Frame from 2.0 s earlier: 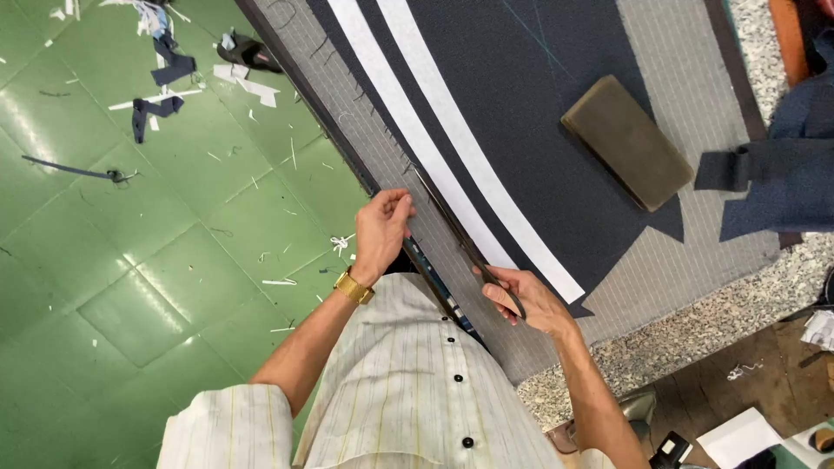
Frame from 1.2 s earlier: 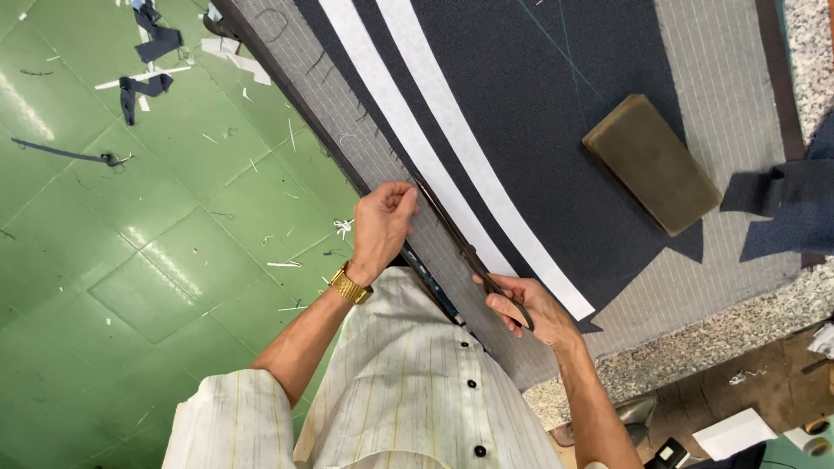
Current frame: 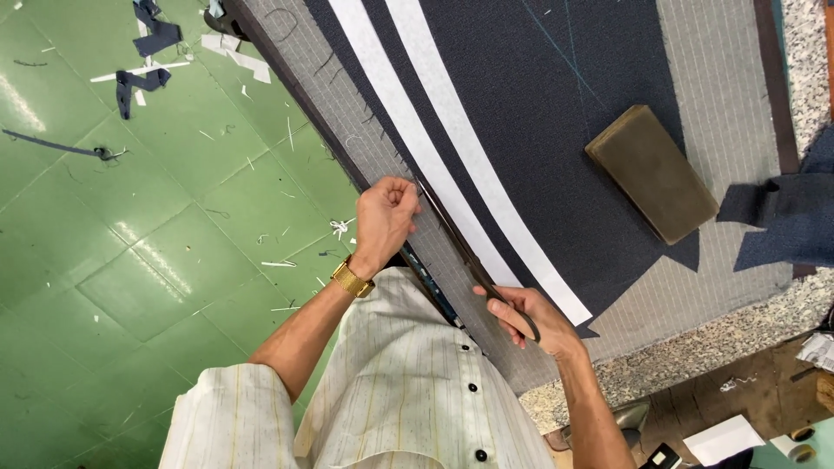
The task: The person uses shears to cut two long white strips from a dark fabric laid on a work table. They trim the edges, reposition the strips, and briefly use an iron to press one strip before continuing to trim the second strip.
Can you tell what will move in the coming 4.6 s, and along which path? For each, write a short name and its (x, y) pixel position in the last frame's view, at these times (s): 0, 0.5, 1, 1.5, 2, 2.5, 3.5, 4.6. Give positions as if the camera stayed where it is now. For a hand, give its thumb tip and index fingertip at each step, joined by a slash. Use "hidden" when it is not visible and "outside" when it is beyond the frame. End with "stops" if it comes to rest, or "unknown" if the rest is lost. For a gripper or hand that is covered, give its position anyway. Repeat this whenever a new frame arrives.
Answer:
large tailor's shears: (472, 262) (472, 265) (466, 259) (458, 241) (457, 238) (447, 223) (448, 221) (444, 212)
long thin dark fabric offcut: (412, 195) (411, 191) (407, 190) (407, 189) (406, 191) (408, 191) (350, 201) (407, 185)
right hand: (487, 303)/(477, 294) (488, 308)/(478, 300) (476, 297)/(467, 285) (464, 281)/(458, 269) (462, 279)/(459, 266) (450, 259)/(448, 252) (456, 256)/(450, 251) (450, 251)/(444, 243)

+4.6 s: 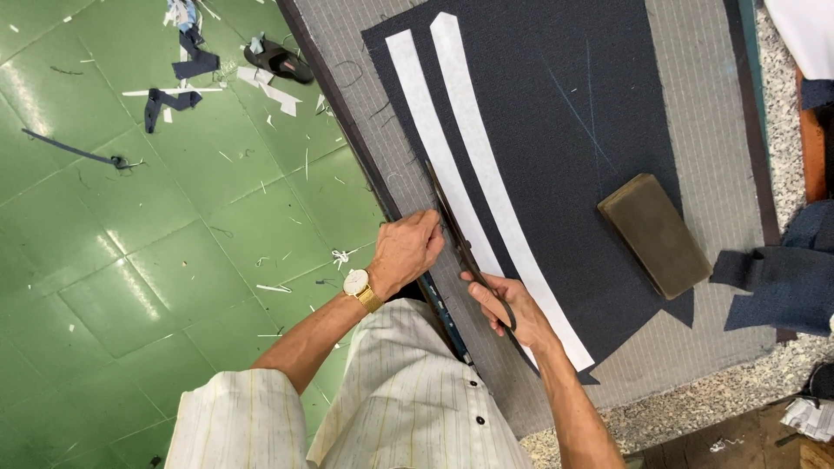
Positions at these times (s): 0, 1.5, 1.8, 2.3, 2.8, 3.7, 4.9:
large tailor's shears: (467, 250) (443, 208) (439, 200) (433, 186) (425, 168) (416, 144) (564, 330)
long thin dark fabric offcut: (437, 221) (386, 225) (386, 226) (384, 224) (384, 224) (383, 223) (285, 263)
left hand: (435, 230)/(432, 234) (428, 232)/(426, 237) (430, 235)/(426, 236) (430, 238)/(426, 237) (429, 237)/(425, 236) (430, 234)/(427, 231) (272, 297)/(253, 284)
right hand: (471, 286)/(463, 279) (441, 247)/(440, 246) (437, 233)/(439, 238) (430, 222)/(432, 232) (422, 205)/(422, 215) (411, 178)/(417, 189) (559, 372)/(548, 347)

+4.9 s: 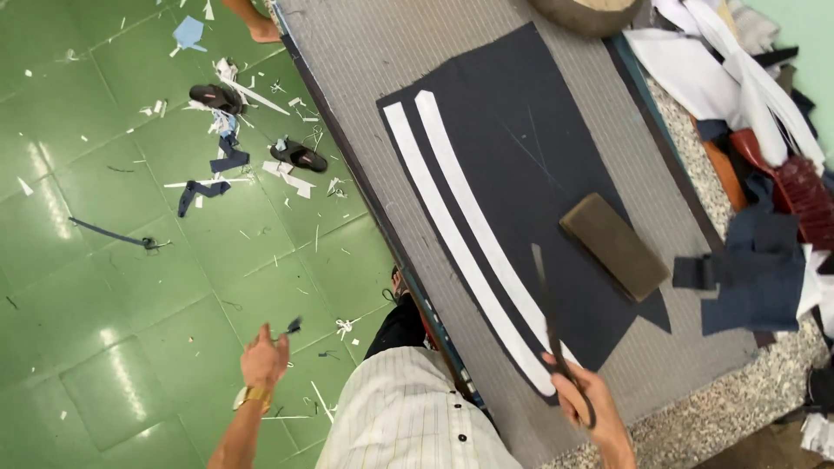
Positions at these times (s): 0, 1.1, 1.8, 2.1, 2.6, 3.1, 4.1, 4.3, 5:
large tailor's shears: (554, 336) outside outside outside (618, 460) (619, 455) (613, 447) (612, 444) (604, 438)
long thin dark fabric offcut: (293, 326) (302, 346) stops
left hand: (285, 333)/(268, 323) (485, 394)/(483, 366) (538, 424)/(547, 397) stops
right hand: (554, 375)/(543, 357) outside outside outside outside outside outside outside/(626, 468) outside/(617, 460)

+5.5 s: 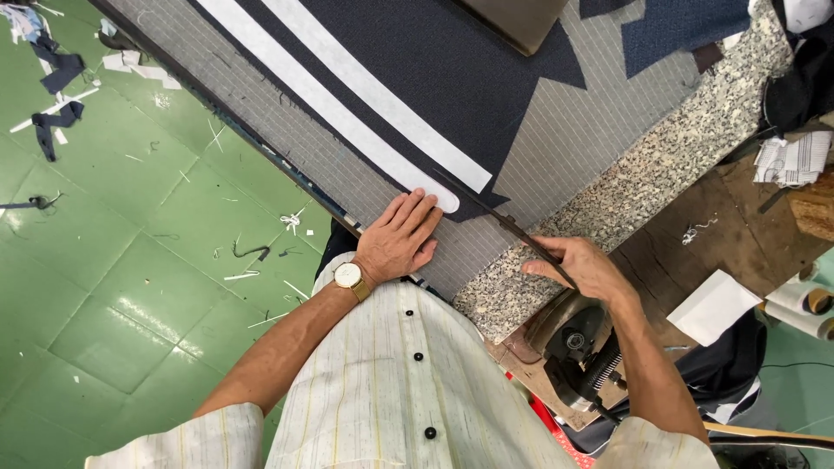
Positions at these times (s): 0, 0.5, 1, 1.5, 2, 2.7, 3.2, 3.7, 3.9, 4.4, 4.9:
large tailor's shears: (508, 225) (498, 216) (493, 215) (476, 202) (458, 189) (439, 175) (427, 165) (411, 150) (410, 153) (396, 143) (381, 132)
left hand: (437, 241)/(443, 210) (437, 241)/(442, 210) (436, 240)/(442, 209) (434, 239)/(440, 208) (432, 239)/(439, 209) (431, 237)/(437, 210) (428, 235)/(435, 208) (427, 234)/(432, 213) (427, 233)/(432, 213) (425, 233)/(433, 213) (354, 187)/(358, 166)
right hand: (528, 271)/(533, 247) (512, 265)/(518, 237) (510, 258)/(512, 238) (492, 249)/(501, 227) (476, 240)/(482, 221) (452, 221)/(460, 204) (441, 213)/(452, 200) (423, 195)/(432, 184) (419, 199)/(430, 188) (403, 186)/(412, 178) (384, 174)/(398, 164)

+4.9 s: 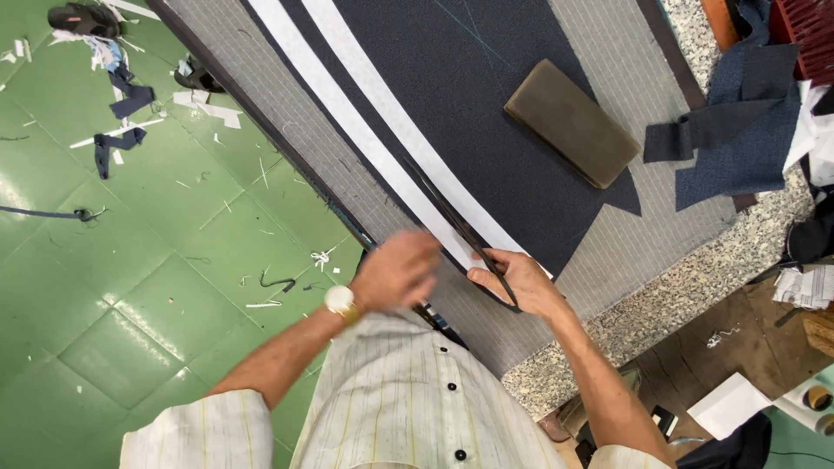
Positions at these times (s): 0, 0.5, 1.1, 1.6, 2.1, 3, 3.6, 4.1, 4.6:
large tailor's shears: (465, 233) (462, 226) (454, 214) (442, 196) (435, 189) (416, 165) (402, 147) (388, 132) (377, 121)
left hand: (441, 281)/(443, 261) (352, 147)/(345, 128) (349, 143)/(346, 123) (304, 77)/(298, 59) (313, 84)/(304, 66) stops
right hand: (467, 272)/(474, 260) (466, 267)/(473, 254) (457, 252)/(463, 243) (446, 234)/(449, 224) (437, 228)/(447, 218) (419, 204)/(430, 200) (402, 185)/(416, 183) (386, 171)/(398, 173) (376, 158)/(387, 166)

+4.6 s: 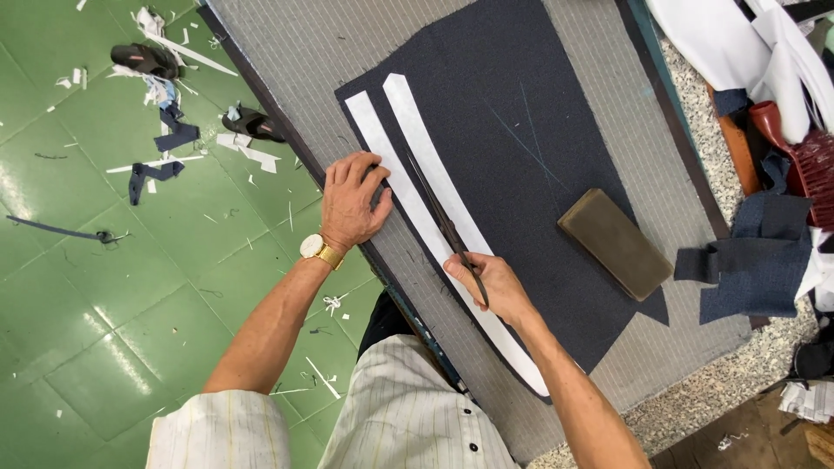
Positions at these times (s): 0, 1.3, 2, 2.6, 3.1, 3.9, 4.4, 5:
large tailor's shears: (448, 229) (424, 188) (405, 156) (573, 376) (580, 436) (553, 461) (521, 436) (533, 429)
white strip with rounded end on dark backing: (435, 245) (435, 245) (435, 245) (435, 245) (447, 260) (433, 256) stops
small dark fabric corner scrap: hidden hidden hidden hidden hidden (587, 393) (587, 393) (603, 404)
left hand: (390, 189)/(388, 175) (389, 189)/(388, 174) (388, 188)/(387, 174) (416, 226)/(414, 199) (501, 375)/(512, 346) (528, 359)/(539, 334) (517, 347)/(530, 326) (517, 345)/(531, 327)
right hand: (446, 265)/(450, 268) (420, 217)/(426, 227) (397, 184)/(403, 202) (563, 426)/(553, 398) outside/(555, 451) outside (497, 462)/(489, 447) (507, 440)/(502, 434)

